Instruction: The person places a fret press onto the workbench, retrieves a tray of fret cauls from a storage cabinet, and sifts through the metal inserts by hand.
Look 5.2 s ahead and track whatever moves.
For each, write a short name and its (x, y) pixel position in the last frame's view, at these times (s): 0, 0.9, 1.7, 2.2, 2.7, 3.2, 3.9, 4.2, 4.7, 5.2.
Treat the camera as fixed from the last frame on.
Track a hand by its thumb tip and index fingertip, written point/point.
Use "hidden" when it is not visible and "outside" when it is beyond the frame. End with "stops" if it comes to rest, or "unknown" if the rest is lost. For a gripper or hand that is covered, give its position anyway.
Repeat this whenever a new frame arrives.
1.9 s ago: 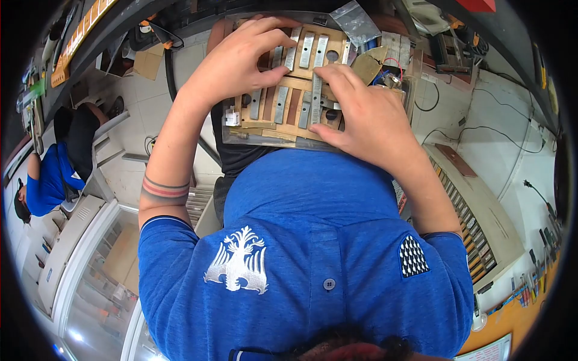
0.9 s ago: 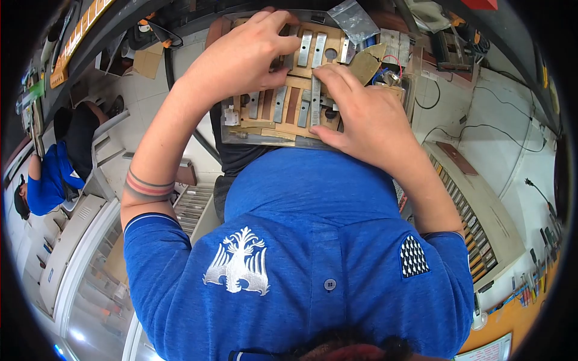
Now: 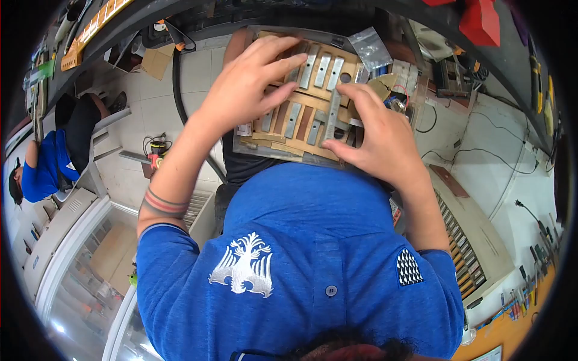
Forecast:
engraved metal fret caul: (294, 69) (239, 58) (237, 55) (237, 58) (230, 57) (228, 58) (231, 60) (232, 60) (237, 59) (257, 92)
engraved metal fret caul: (332, 116) hidden (277, 75) (286, 82) (281, 90) (281, 90) (281, 90) (281, 90) (300, 95) (292, 96)
shiny metal fret caul: (309, 67) (289, 65) (302, 65) (302, 65) (303, 66) (280, 57) stops
left hand: (290, 83)/(301, 61) (240, 73)/(223, 47) (237, 68)/(226, 42) (238, 76)/(225, 43) (233, 74)/(220, 44) (233, 73)/(219, 46) (236, 75)/(221, 47) (237, 76)/(222, 48) (241, 75)/(227, 46) (273, 112)/(269, 92)
right hand: (331, 144)/(343, 89) (294, 84)/(306, 39) (316, 107)/(321, 57) (305, 89)/(317, 45) (302, 85)/(315, 42) (281, 78)/(290, 35) (279, 81)/(289, 38) (295, 82)/(308, 31) (324, 124)/(330, 71) (316, 139)/(324, 71)

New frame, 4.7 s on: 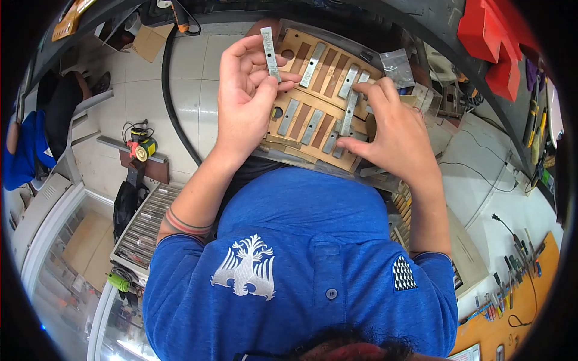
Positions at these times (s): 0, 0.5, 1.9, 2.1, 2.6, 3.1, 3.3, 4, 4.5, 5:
engraved metal fret caul: (271, 55) (295, 98) (303, 108) (296, 107) (295, 104) (296, 105) (286, 99) (297, 105) (302, 118) (314, 120)
engraved metal fret caul: (349, 114) (358, 120) (330, 131) (327, 129) (323, 129) (325, 133) (327, 134) (334, 165) (379, 150) (367, 152)
left hand: (273, 74)/(261, 38) (310, 124)/(307, 100) (321, 131)/(314, 117) (317, 129)/(316, 115) (317, 126)/(331, 106) (317, 128)/(323, 111) (313, 124)/(301, 108) (316, 130)/(319, 113) (297, 90)/(337, 103) (296, 88)/(344, 98)
right hand: (348, 139)/(363, 87) (346, 156)/(367, 91) (326, 160)/(338, 97) (321, 157)/(334, 95) (322, 160)/(339, 95) (322, 157)/(344, 100) (326, 154)/(354, 111) (348, 151)/(357, 135) (401, 135)/(395, 111) (385, 128)/(373, 106)

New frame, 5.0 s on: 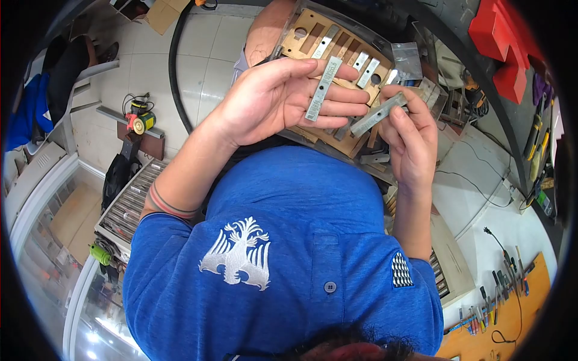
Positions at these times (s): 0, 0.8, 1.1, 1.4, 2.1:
engraved metal fret caul: (323, 88) (331, 105) (329, 96) (325, 84) (313, 63)
engraved metal fret caul: (378, 115) (372, 119) (375, 148) (338, 83) (326, 64)
left hand: (310, 52)/(355, 73) (325, 60)/(352, 86) (366, 163)/(381, 117) (346, 90)/(356, 51) (332, 62)/(340, 42)
right hand: (394, 107)/(383, 86) (385, 113)/(382, 93) (381, 149)/(384, 133) (481, 215)/(491, 191) outside/(471, 341)

